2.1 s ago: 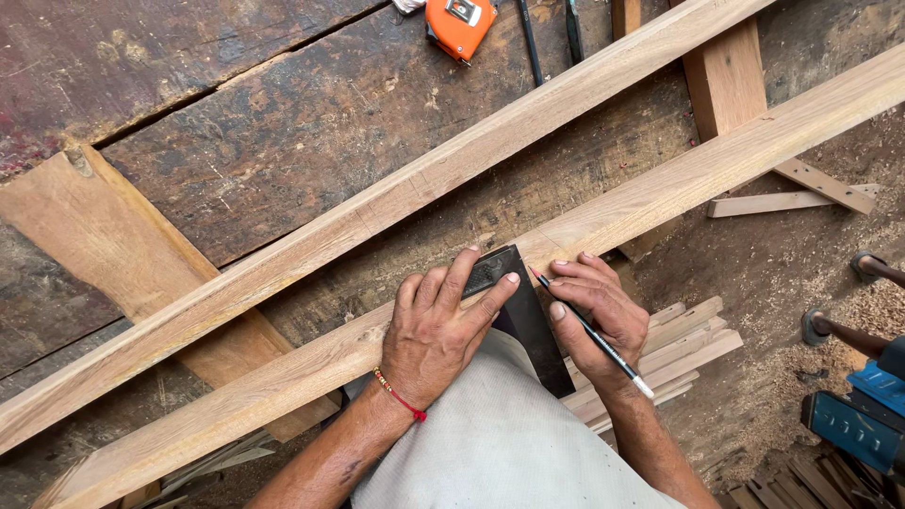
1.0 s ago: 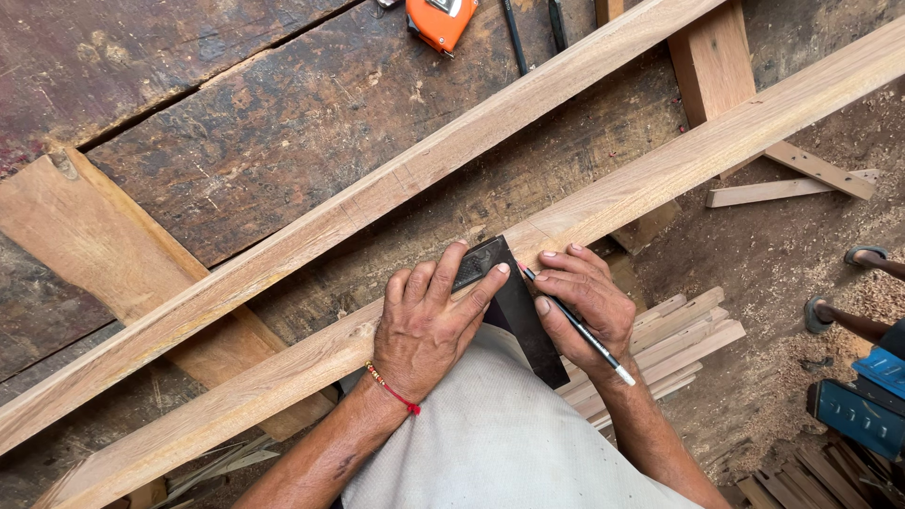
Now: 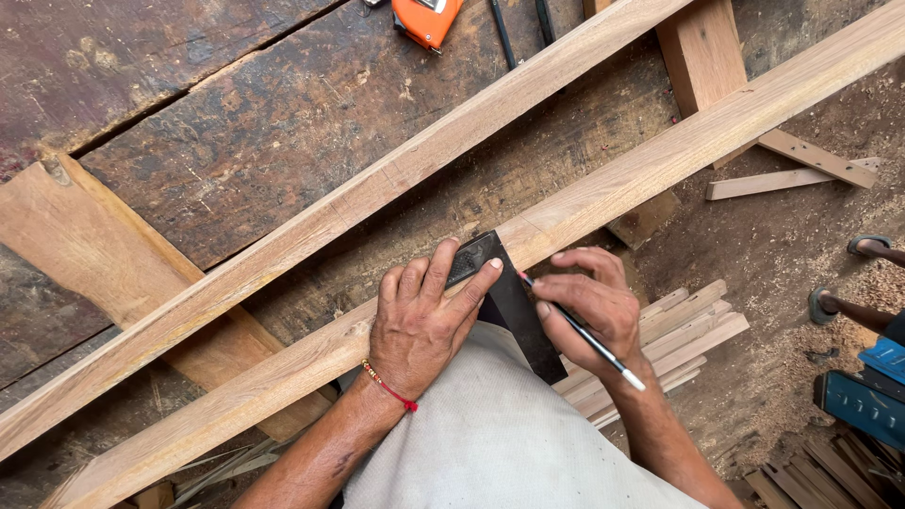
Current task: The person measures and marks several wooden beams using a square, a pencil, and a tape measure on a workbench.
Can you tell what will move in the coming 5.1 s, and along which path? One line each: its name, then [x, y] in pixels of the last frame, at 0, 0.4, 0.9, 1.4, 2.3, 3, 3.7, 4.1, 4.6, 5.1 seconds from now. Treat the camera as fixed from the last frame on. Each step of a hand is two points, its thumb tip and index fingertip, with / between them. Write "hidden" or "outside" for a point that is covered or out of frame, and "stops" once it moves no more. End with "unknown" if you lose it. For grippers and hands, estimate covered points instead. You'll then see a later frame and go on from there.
metal try square: [508, 287] [529, 280] [543, 270] [543, 268] [541, 283] outside [194, 425] [195, 419] [158, 462] [166, 455]
black pencil with white end: [583, 331] [619, 309] [613, 294] [613, 295] [654, 326] outside outside outside outside outside
left hand: [476, 306]/[498, 265] [500, 295]/[520, 253] [513, 286]/[535, 244] [513, 286]/[538, 242] [513, 282]/[523, 235] outside outside outside outside outside
right hand: [540, 299]/[536, 291] [584, 282]/[583, 264] [574, 268]/[573, 253] [573, 270]/[571, 253] [611, 294]/[613, 275] outside [232, 420]/[210, 392] [205, 407]/[178, 372] [191, 446]/[146, 444] [215, 428]/[144, 451]

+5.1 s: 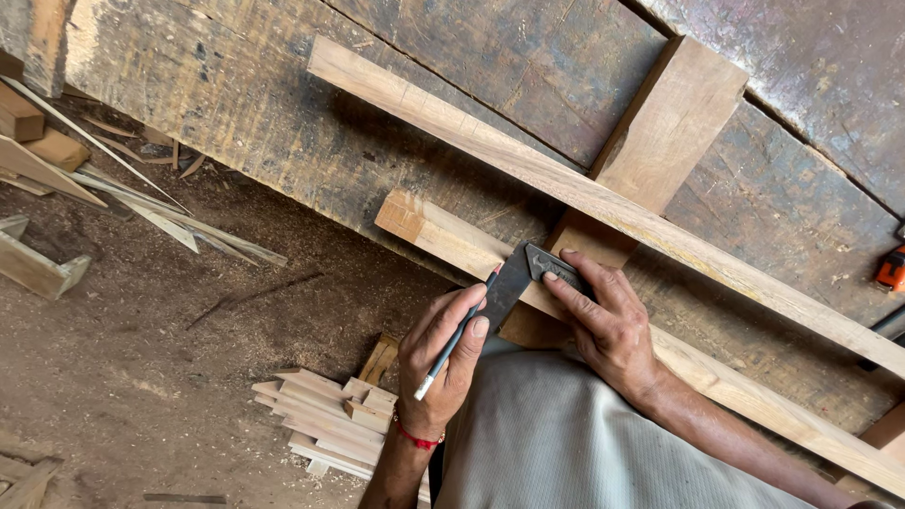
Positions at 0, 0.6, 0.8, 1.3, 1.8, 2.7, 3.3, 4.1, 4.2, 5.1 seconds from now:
metal try square: [512, 280] [510, 279] [511, 279] [511, 280] [507, 286] [492, 271] [482, 261] [481, 265] [481, 264] [482, 333]
black pencil with white end: [457, 334] [457, 335] [459, 335] [460, 341] [421, 364] [423, 324] [428, 320] [426, 322] [428, 323] [506, 341]
left hand: [483, 321]/[479, 288] [483, 320]/[479, 287] [485, 320]/[481, 288] [482, 323]/[482, 292] [444, 340]/[447, 319] [442, 303]/[440, 275] [448, 302]/[448, 273] [447, 301]/[451, 274] [446, 304]/[451, 277] [529, 371]/[530, 359]

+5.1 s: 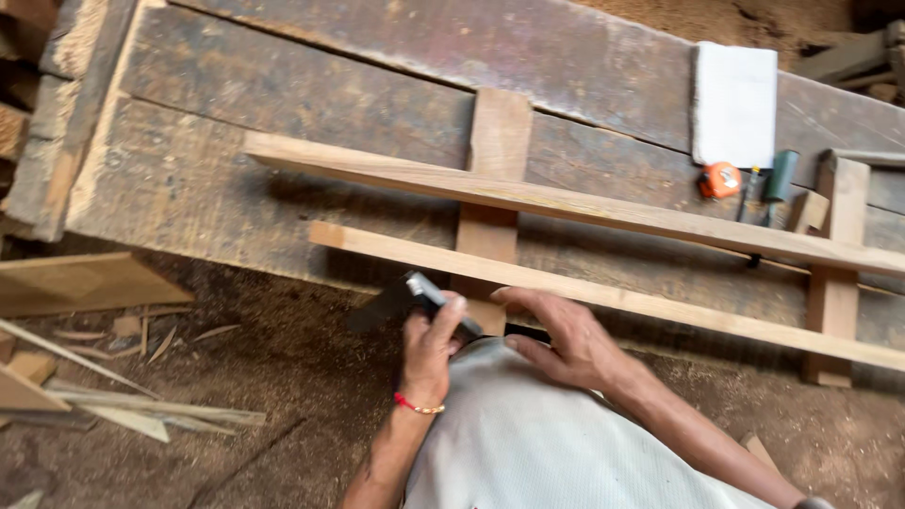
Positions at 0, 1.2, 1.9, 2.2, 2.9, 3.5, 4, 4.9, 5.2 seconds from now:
metal try square: [410, 294] [480, 414] [452, 431] [448, 393] [435, 286] [417, 231] stops
black pencil with white end: [431, 294] [492, 401] [462, 411] [457, 388] [439, 326] [293, 352] [325, 326] [352, 313] [354, 314]
long pale wooden beam: [636, 216] [636, 216] [683, 253] [679, 303] [627, 309] stops
left hand: [455, 308]/[460, 310] [513, 383]/[515, 383] [481, 401]/[478, 394] [480, 373]/[474, 364] [455, 348]/[452, 311] [300, 325]/[333, 341] [350, 306]/[351, 293] [372, 294]/[371, 277] [375, 292]/[374, 275]
right hand: [518, 339]/[512, 291] [698, 226]/[683, 190] [704, 303]/[715, 239] [702, 342]/[720, 283] [458, 350]/[455, 321] [444, 308]/[447, 277] stops

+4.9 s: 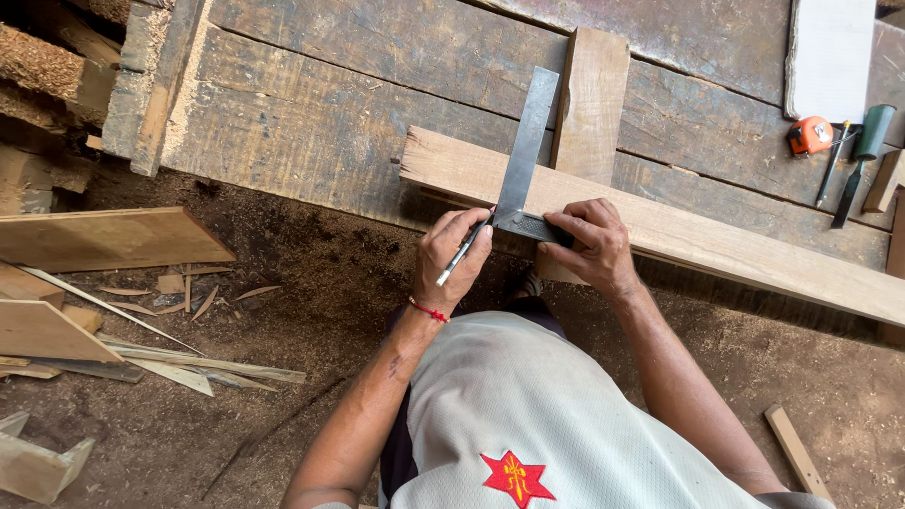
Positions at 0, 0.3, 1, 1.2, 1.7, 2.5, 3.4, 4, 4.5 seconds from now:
metal try square: [522, 165] [522, 164] [525, 160] [523, 159] [523, 161] [497, 159] [497, 153] [496, 162] [604, 185]
black pencil with white end: [465, 247] [466, 249] [487, 200] [485, 199] [483, 209] [418, 260] [441, 236] [437, 255] [580, 258]
left hand: [488, 228]/[485, 211] [490, 227]/[487, 210] [506, 178]/[504, 163] [505, 178]/[504, 160] [502, 185]/[504, 176] [441, 241]/[442, 235] [466, 210]/[466, 196] [462, 243]/[468, 245] [624, 262]/[646, 238]
right hand: [542, 250]/[549, 217] [542, 249]/[549, 216] [541, 249]/[548, 216] [542, 248]/[548, 216] [542, 250]/[548, 218] [522, 241]/[524, 211] [519, 242]/[523, 212] [522, 243]/[525, 213] [609, 282]/[605, 261]

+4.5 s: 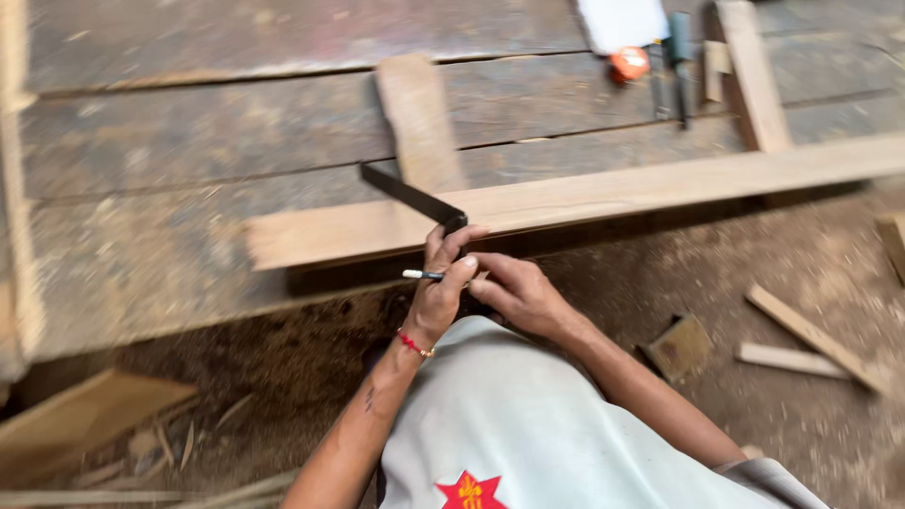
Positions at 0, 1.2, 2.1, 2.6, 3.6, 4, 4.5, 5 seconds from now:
metal try square: [427, 204] [649, 168] [649, 167] [646, 166] [669, 168] stops
black pencil with white end: [438, 276] [761, 280] [715, 242] [708, 223] [735, 272] [749, 262] [744, 239] [738, 236]
left hand: [476, 263]/[488, 232] [617, 241]/[656, 206] [616, 241]/[657, 208] [615, 241]/[657, 207] [637, 238]/[674, 206] stops
right hand: [476, 284]/[470, 264] [736, 263]/[733, 252] [704, 232]/[698, 221] [692, 209]/[698, 193] [727, 264]/[717, 259] [739, 251]/[731, 241] [733, 231]/[728, 219] [724, 227]/[724, 212]

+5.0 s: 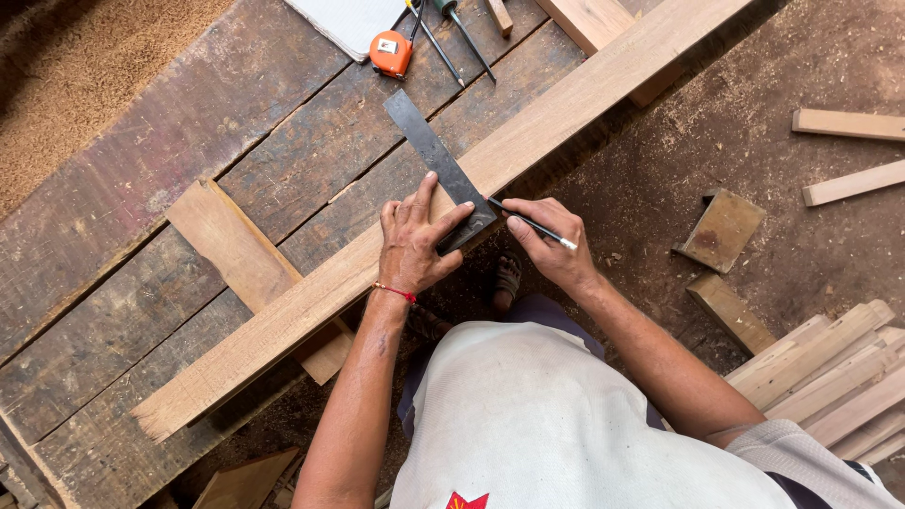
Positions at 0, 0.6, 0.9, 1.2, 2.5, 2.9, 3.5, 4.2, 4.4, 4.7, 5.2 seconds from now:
metal try square: [445, 168] [442, 168] [448, 165] [504, 123] outside outside outside outside outside outside outside
black pencil with white end: [532, 223] [537, 215] [601, 247] [671, 203] outside outside outside outside outside outside outside
left hand: [456, 255]/[471, 209] [454, 253]/[466, 205] [460, 250]/[472, 200] [512, 215]/[529, 163] [737, 51]/outside [736, 51]/outside [738, 50]/outside [739, 50]/outside [753, 41]/outside [758, 34]/outside [761, 29]/outside
right hand: [510, 222]/[506, 203] [511, 218]/[507, 206] [576, 242]/[574, 232] [646, 192]/[641, 183] outside outside outside outside outside outside outside

